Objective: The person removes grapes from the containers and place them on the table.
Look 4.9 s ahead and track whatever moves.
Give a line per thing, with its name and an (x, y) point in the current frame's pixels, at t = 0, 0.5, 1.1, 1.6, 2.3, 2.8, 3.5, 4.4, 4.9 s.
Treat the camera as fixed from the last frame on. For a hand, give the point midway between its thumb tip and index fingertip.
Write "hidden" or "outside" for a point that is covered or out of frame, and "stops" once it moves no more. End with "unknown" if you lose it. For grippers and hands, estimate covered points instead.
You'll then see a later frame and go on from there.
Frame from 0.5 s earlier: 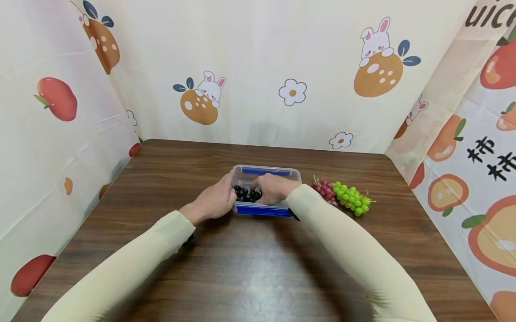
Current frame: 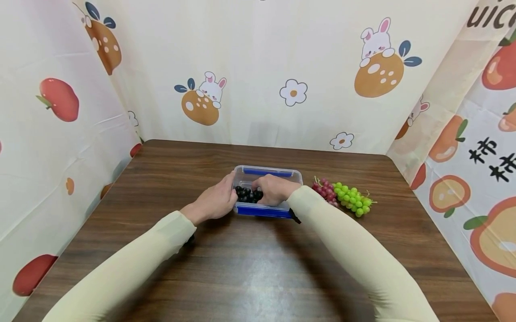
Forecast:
black grape bunch: (252, 195) (254, 194) (260, 193) (264, 192) (270, 185) (275, 184) (283, 181) (293, 181) (298, 181)
right hand: (253, 198) (255, 196) (261, 192) (266, 188) (273, 183) (277, 181) (286, 180) (296, 179) (301, 180)

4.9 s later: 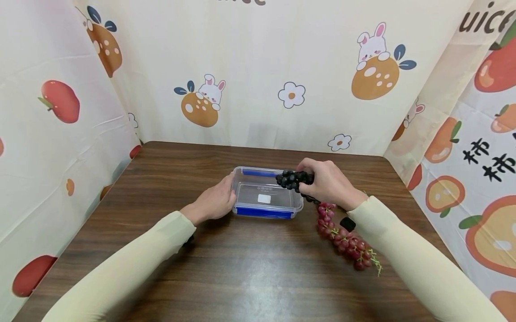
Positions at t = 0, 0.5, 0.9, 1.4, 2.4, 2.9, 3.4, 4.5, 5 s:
black grape bunch: (297, 182) (305, 181) (309, 182) (317, 184) (330, 190) (337, 193) (344, 197) (358, 208) (363, 213)
right hand: (299, 180) (307, 180) (313, 181) (322, 182) (334, 188) (342, 191) (349, 195) (363, 205) (368, 210)

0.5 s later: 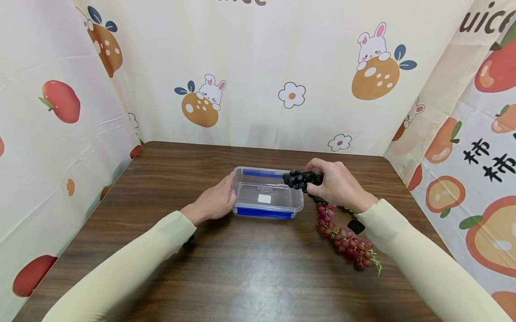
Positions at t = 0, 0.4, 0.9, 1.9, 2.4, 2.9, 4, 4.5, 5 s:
black grape bunch: (305, 182) (309, 182) (317, 184) (331, 190) (337, 193) (345, 198) (358, 208) (364, 213) (368, 219)
right hand: (308, 181) (313, 181) (322, 183) (335, 188) (342, 191) (349, 195) (363, 205) (368, 210) (371, 217)

